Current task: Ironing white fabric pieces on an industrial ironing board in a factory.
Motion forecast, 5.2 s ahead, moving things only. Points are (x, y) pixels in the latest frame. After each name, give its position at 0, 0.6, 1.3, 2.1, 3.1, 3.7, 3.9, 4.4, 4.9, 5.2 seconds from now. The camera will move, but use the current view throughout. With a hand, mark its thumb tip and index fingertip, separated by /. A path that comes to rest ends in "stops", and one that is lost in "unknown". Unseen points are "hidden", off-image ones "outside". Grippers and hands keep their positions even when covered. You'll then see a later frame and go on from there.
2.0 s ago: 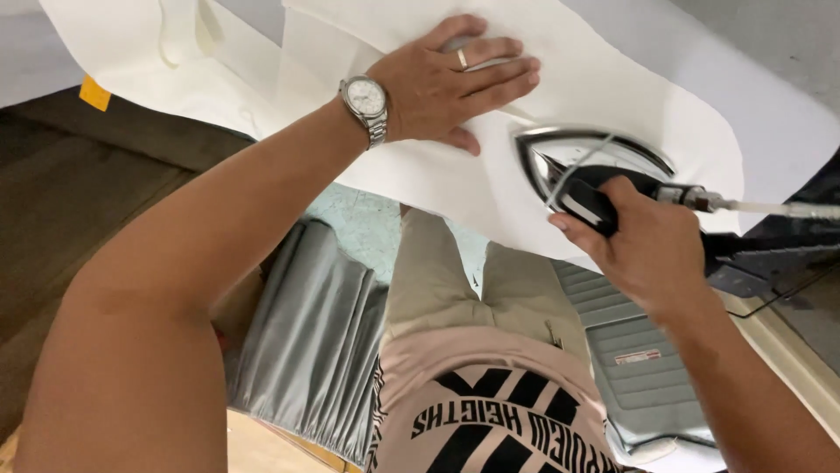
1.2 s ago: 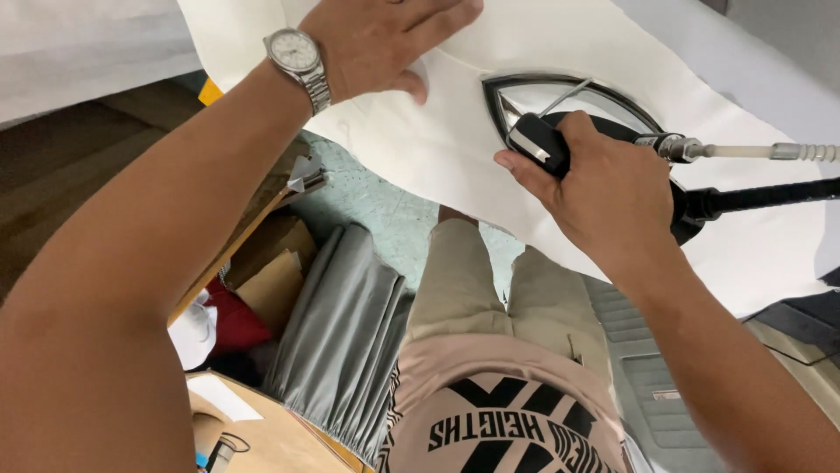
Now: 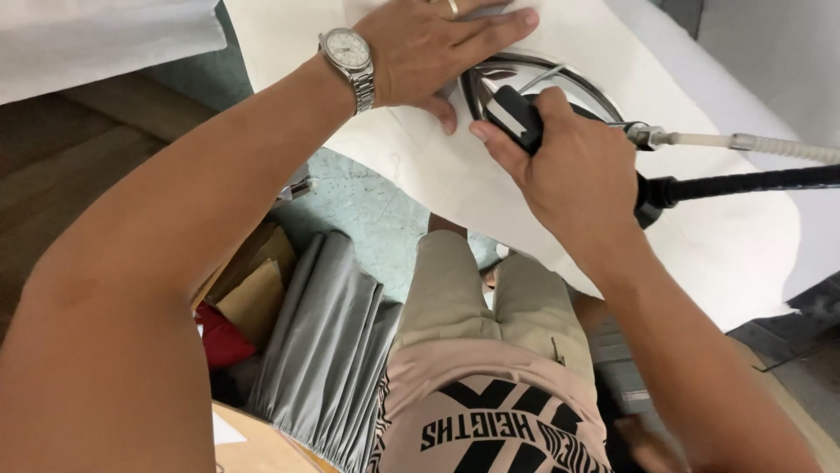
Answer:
black and chrome steam iron: (558, 121) (556, 97) (692, 239) (670, 237) (548, 111) (704, 281) (699, 281) (712, 296) (720, 307) (717, 287)
left hand: (446, 126)/(530, 22) (386, 96)/(376, 43) (504, 134)/(489, 63) (536, 142)/(566, 98) (399, 28)/outside (624, 228)/(681, 216) (580, 237)/(673, 195) (601, 230)/(687, 192) (623, 259)/(726, 236) (633, 241)/(702, 207)
right hand: (481, 134)/(548, 128) (456, 98)/(528, 89) (649, 249)/(682, 240) (602, 249)/(646, 241) (440, 119)/(503, 95) (647, 299)/(677, 289) (643, 294)/(683, 293) (662, 304)/(691, 298) (665, 321)/(701, 322) (651, 306)/(695, 305)

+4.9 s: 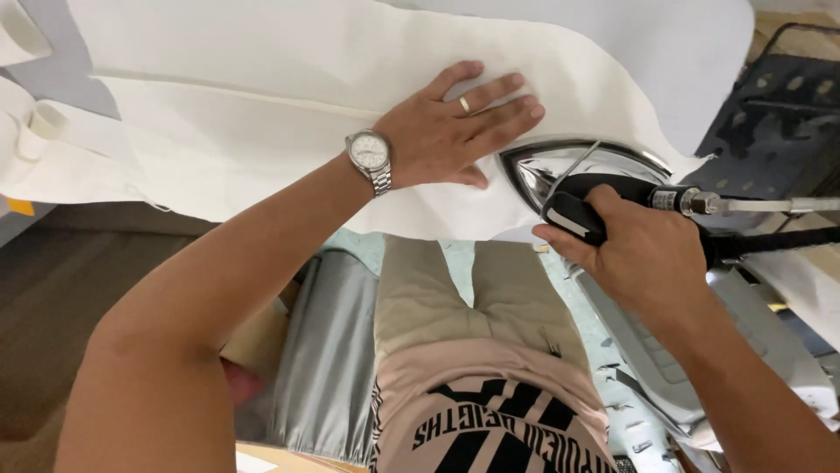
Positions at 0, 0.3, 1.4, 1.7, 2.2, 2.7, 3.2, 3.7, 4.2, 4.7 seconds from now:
black and chrome steam iron: (606, 194) (566, 174) (418, 122) (350, 109) (243, 82) (180, 82) (493, 150) (448, 80) (669, 132) (537, 169)
left hand: (482, 182)/(537, 108) (456, 160)/(484, 88) (215, 112)/(187, 44) (195, 112)/(151, 21) (178, 104)/(110, 11) (66, 217)/outside (290, 135)/(233, 74) (241, 44)/outside (177, 48)/outside (335, 131)/(311, 83)
right hand: (541, 236)/(600, 221) (490, 227)/(559, 205) (345, 186)/(416, 156) (280, 171)/(350, 134) (175, 139)/(251, 104) (70, 142)/(154, 107) (432, 201)/(489, 175) (343, 116)/(421, 95) (656, 130)/(700, 135) (469, 206)/(530, 188)

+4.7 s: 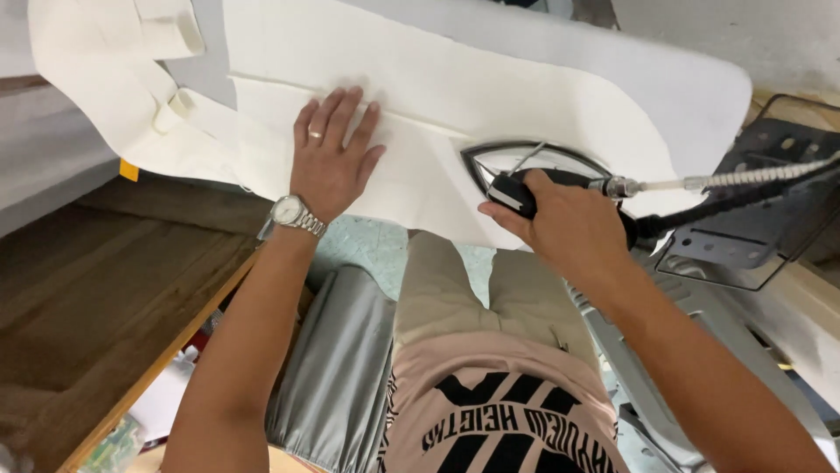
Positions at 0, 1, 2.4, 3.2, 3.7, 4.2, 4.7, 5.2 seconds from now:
black and chrome steam iron: (551, 188) (639, 211) (536, 157) (223, 96) (199, 69) (507, 167) (487, 134) (333, 96)
left hand: (382, 142)/(370, 101) (443, 67)/(469, 48) (403, 149)/(397, 115) (289, 123)/(260, 83) (193, 144)/(170, 115) (447, 176)/(471, 114) (398, 136)/(400, 84) (291, 107)/(279, 48)
right hand: (491, 213)/(543, 205) (565, 239)/(611, 231) (472, 202)/(528, 190) (311, 152)/(378, 129) (204, 125)/(273, 105) (514, 229)/(562, 215) (446, 210)/(506, 194) (367, 170)/(428, 151)

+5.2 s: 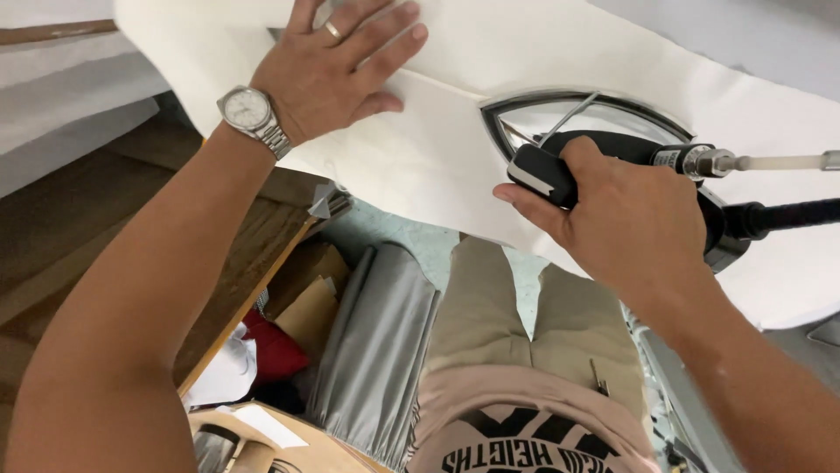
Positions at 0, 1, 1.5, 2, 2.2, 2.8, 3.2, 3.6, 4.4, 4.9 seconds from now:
black and chrome steam iron: (610, 160) outside outside outside outside outside stops
large white fabric panel: (571, 105) (571, 105) (571, 105) (571, 105) (571, 105) (710, 156) (606, 169) (625, 176) (618, 172) (618, 172)
left hand: (415, 101)/(424, 31) (355, 108)/outside (582, 267)/(573, 204) (508, 180)/(478, 124) (444, 72)/outside (422, 17)/(433, 20) (383, 206)/(390, 197) (482, 185)/(480, 125) (525, 204)/(537, 147) (555, 184)/(559, 104)
right hand: (508, 196)/(583, 180) (643, 263)/(708, 260) outside outside outside outside (772, 315)/(782, 297) (713, 254)/(784, 207) (636, 243)/(673, 213) (675, 189)/(757, 147)

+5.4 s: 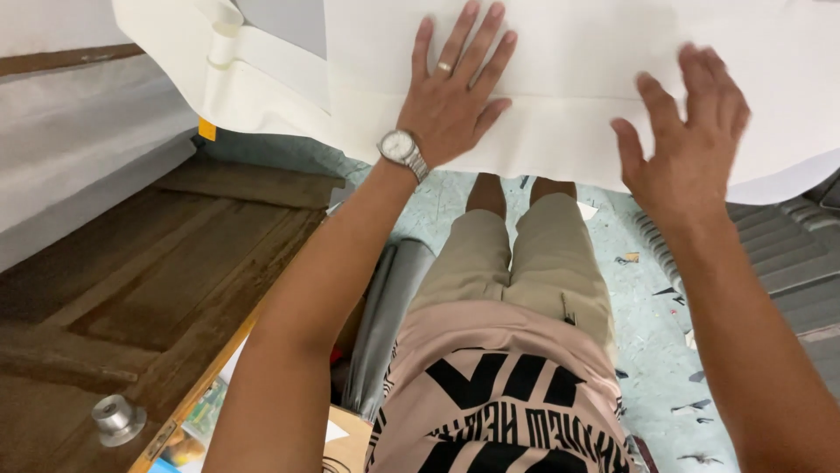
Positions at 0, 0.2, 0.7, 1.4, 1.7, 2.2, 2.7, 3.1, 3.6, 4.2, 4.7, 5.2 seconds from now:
black and chrome steam iron: outside outside outside outside outside outside outside outside (774, 75) outside (773, 86) (742, 100)
large white fabric panel: (564, 68) (564, 68) (593, 64) (608, 72) stops
left hand: (513, 95)/(514, 32) (514, 95)/(516, 16) (377, 61)/(361, 53) (509, 139)/(503, 101) (510, 147)/(502, 109) (507, 157)/(511, 125) (634, 105)/(668, 88) (633, 132)/(649, 94) (640, 132)/(638, 43) (649, 132)/(682, 38) (638, 153)/(676, 37) (617, 160)/(645, 50)
right hand: (617, 116)/(642, 80) (608, 106)/(635, 57) (822, 109)/outside outside (714, 83)/(728, 43) (536, 60)/(557, 13) outside outside (706, 102)/(796, 62) (815, 137)/outside (717, 139)/(797, 88) (687, 163)/(742, 103)

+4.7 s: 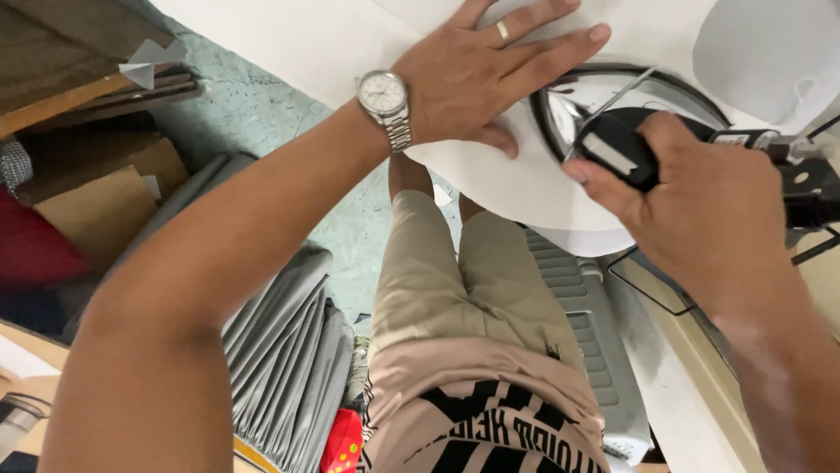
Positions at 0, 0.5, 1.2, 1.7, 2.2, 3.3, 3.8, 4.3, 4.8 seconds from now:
black and chrome steam iron: (650, 145) (623, 146) (573, 110) (581, 87) (494, 90) (447, 54) outside outside (364, 23)
left hand: (508, 159)/(595, 42) (486, 156)/(563, 38) (447, 121)/outside (448, 123)/outside (374, 85)/outside unknown
right hand: (577, 177)/(653, 159) (545, 190)/(611, 150) (504, 152)/(573, 125) (534, 132)/(602, 117) (433, 149)/(502, 101) (382, 123)/(462, 79) (482, 51)/(574, 26) (315, 33)/(405, 5) (315, 110)/(397, 68)

